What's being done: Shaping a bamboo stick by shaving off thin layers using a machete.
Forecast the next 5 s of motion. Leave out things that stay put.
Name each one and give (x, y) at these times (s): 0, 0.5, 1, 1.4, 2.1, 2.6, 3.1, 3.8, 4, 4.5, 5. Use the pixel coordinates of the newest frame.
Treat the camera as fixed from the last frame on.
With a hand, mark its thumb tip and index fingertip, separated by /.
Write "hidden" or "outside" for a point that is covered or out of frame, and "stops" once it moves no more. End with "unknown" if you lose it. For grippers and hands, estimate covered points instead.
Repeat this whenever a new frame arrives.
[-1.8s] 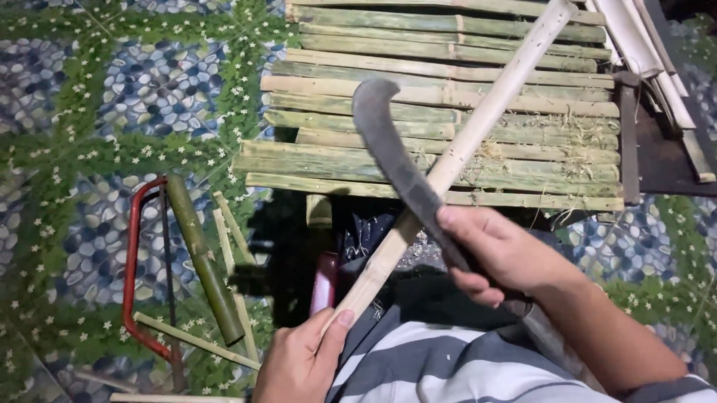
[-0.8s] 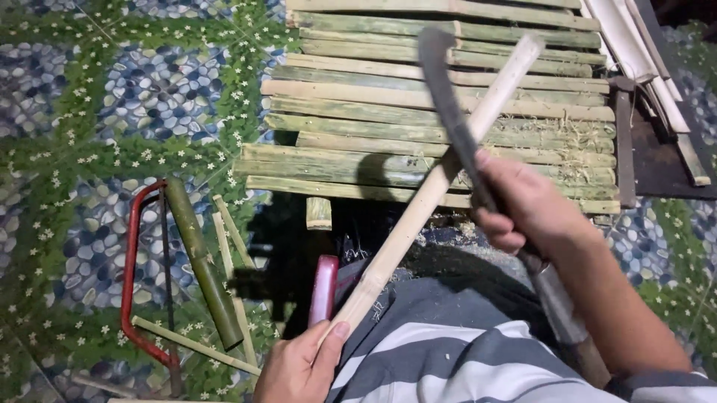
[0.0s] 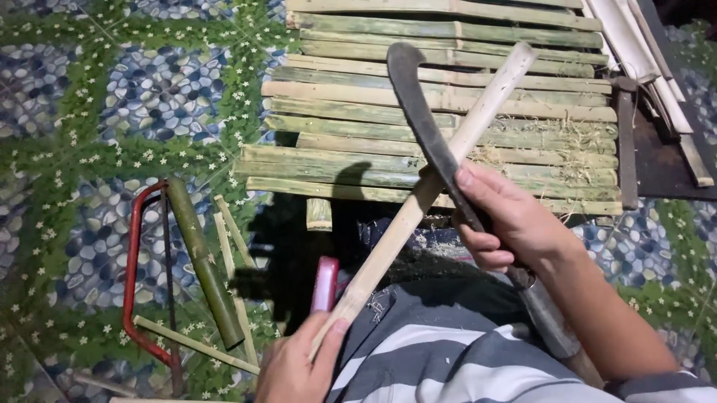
hooked machete: (450, 174) (444, 186) (474, 170) (465, 177) (449, 198) (469, 190) (477, 188) (459, 196) (473, 190) (568, 145) (491, 180)
long flat bamboo strip: (406, 222) (401, 228) (380, 236) (368, 249) (390, 279) (382, 294) (382, 301) (370, 301) (375, 304) (412, 282) (414, 257)
left hand: (342, 333)/(348, 333) (359, 312)/(357, 307) (324, 309)/(311, 313) (303, 319)/(284, 321) (359, 319)/(350, 363) (339, 315)/(343, 360) (337, 318)/(339, 370) (331, 328)/(324, 386) (338, 325)/(329, 384) (340, 355)/(346, 366) (339, 328)/(342, 362)
right hand: (466, 175)/(440, 183) (457, 191)/(435, 207) (483, 174)/(480, 204) (477, 184)/(463, 184) (465, 208)/(455, 215) (481, 203)/(472, 210) (483, 200)/(475, 211) (471, 209)/(451, 190) (483, 201)/(478, 206) (573, 153)/(543, 149) (506, 193)/(505, 206)

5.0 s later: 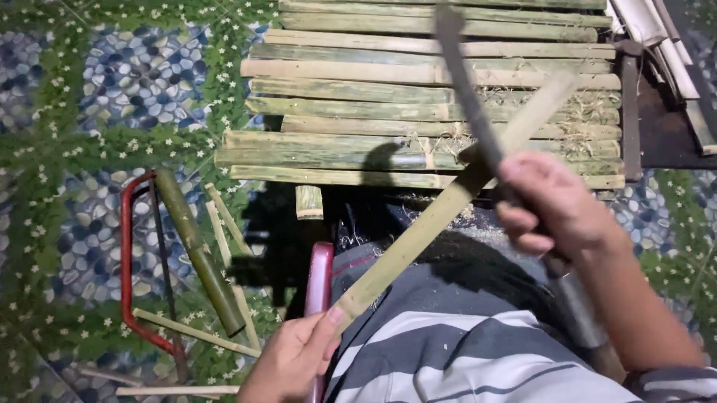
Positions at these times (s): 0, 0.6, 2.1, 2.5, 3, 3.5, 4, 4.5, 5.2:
hooked machete: (492, 157) (456, 195) (413, 239) (430, 218) (417, 235) (426, 239) (456, 171) (485, 81) (462, 86)
long flat bamboo strip: (412, 241) (455, 202) (452, 202) (448, 206) (446, 206) (460, 204) (494, 132) (493, 80) (467, 80)
left hand: (337, 316)/(342, 349) (384, 260)/(377, 312) (382, 269)/(384, 321) (376, 276)/(372, 331) (369, 281)/(367, 337) (395, 264)/(395, 316) (424, 195)/(423, 240) (446, 120)/(448, 150) (449, 97)/(447, 117)
right hand: (508, 170)/(507, 184) (467, 210)/(466, 227) (436, 249)/(439, 258) (448, 228)/(461, 244) (438, 241)/(450, 256) (449, 248)/(463, 264) (481, 168)/(488, 189) (496, 89)/(498, 98) (476, 92)/(468, 93)

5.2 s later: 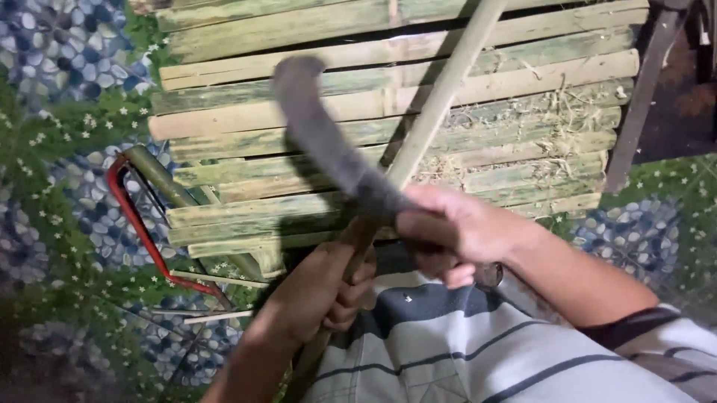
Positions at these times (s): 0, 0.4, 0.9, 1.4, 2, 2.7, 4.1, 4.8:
hooked machete: (384, 203) (402, 178) (399, 174) (403, 177) (420, 177) (409, 191) (456, 155) (485, 140)
long flat bamboo strip: (398, 177) (409, 155) (409, 152) (410, 159) (427, 159) (418, 169) (420, 190) (429, 206)
left hand: (359, 221)/(351, 279) (369, 195)/(371, 244) (373, 191)/(377, 238) (370, 201)/(377, 246) (374, 211)/(378, 262) (370, 213)/(368, 271) (364, 237)/(356, 291) (345, 262)/(326, 314)
right hand: (410, 218)/(395, 219) (424, 187)/(397, 182) (420, 174)/(396, 175) (412, 189)/(401, 194) (425, 191)/(401, 189) (430, 199)/(411, 195) (465, 161)/(424, 152) (486, 148)/(454, 147)

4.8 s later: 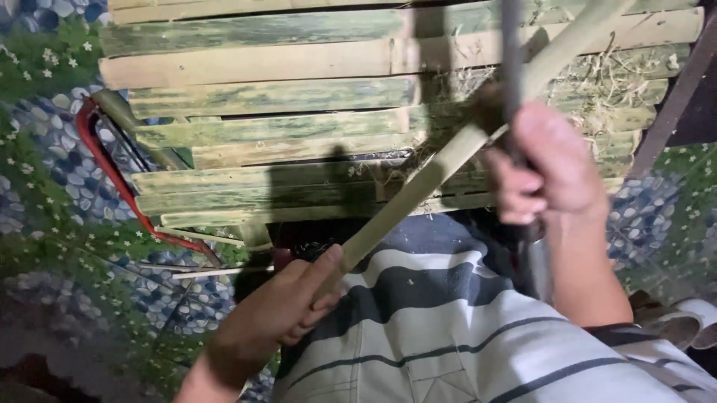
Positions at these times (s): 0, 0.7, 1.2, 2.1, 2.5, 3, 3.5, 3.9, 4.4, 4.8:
hooked machete: (513, 106) (567, 85) (591, 78) (520, 84) (555, 72) (422, 151) (465, 125) (458, 133) (478, 120) (477, 123)
long flat bamboo strip: (431, 177) (414, 198) (404, 210) (421, 168) (411, 160) (443, 130) (424, 161) (420, 164) (419, 171) (417, 176)
left hand: (331, 247)/(311, 307) (307, 264)/(281, 319) (291, 279)/(260, 334) (341, 241)/(331, 268) (332, 231)/(311, 218) (376, 210)/(366, 227) (374, 219)/(356, 244) (370, 224)/(356, 247) (358, 243)/(349, 268) (351, 252)/(346, 271)
right hand: (513, 117)/(468, 115) (576, 89)/(518, 92) (607, 78)/(555, 85) (527, 92)/(485, 87) (570, 72)/(508, 59) (437, 171)/(409, 165) (473, 139)/(436, 134) (469, 146)/(437, 140) (489, 134)/(460, 130) (484, 133)/(458, 137)

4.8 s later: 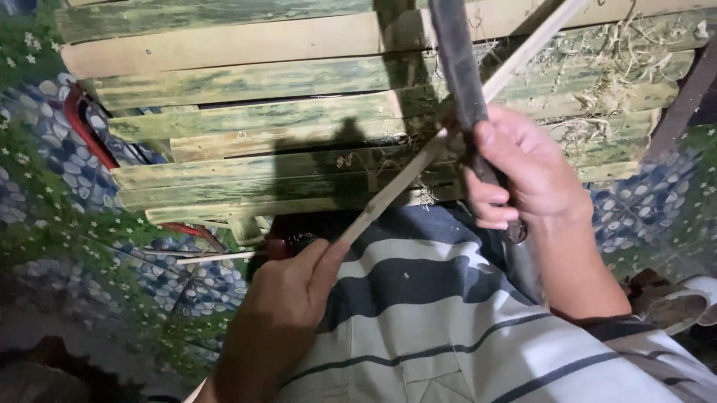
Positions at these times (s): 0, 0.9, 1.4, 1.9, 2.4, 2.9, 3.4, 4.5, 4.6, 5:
hooked machete: (474, 115) (522, 73) (599, 31) (582, 38) (570, 37) (670, 18) (447, 114) (451, 125) (477, 100) (479, 105)
long flat bamboo strip: (410, 174) (411, 178) (420, 191) (410, 187) (410, 183) (439, 185) (395, 161) (418, 160) (426, 156) (429, 157)
left hand: (340, 258)/(336, 277) (313, 285)/(315, 289) (310, 292)/(311, 312) (292, 303)/(292, 325) (276, 321)/(277, 315) (274, 329)/(281, 321) (322, 231)/(316, 283) (370, 202)/(369, 244) (371, 203)/(376, 244) (372, 207)/(387, 240)
right hand: (482, 126)/(453, 132) (527, 83)/(496, 77) (612, 33)/(565, 41) (606, 30)/(569, 37) (590, 31)/(542, 37) (696, 8)/outside (457, 139)/(414, 105) (460, 144)/(444, 147) (476, 122)/(434, 110) (481, 130)/(456, 135)

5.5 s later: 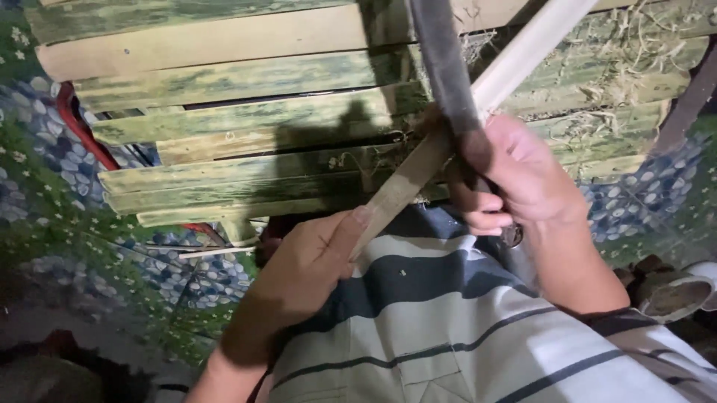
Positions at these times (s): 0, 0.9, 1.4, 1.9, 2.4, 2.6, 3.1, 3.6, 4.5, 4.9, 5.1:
hooked machete: (465, 125) (466, 135) (446, 150) (465, 120) (510, 86) (453, 131) (498, 90) (595, 23) (661, 2) (663, 11) (494, 96)
long flat bamboo strip: (423, 162) (423, 168) (410, 177) (417, 169) (425, 165) (408, 167) (422, 161) (435, 170) (438, 175) (431, 174) (403, 153)
left hand: (361, 219)/(377, 254) (363, 216)/(367, 264) (355, 222)/(368, 263) (350, 227)/(363, 269) (347, 231)/(354, 277) (338, 232)/(351, 274) (336, 242)/(340, 292) (333, 254)/(351, 294) (320, 272)/(342, 300) (309, 270)/(328, 303) (309, 250)/(321, 280)
right hand: (468, 150)/(494, 200) (468, 168)/(440, 168) (459, 174)/(452, 178) (478, 145)/(439, 135) (510, 100)/(450, 86) (463, 146)/(424, 141) (506, 105)/(449, 81) (591, 42)/(523, 27) (671, 3)/outside (679, 13)/outside (510, 107)/(476, 84)

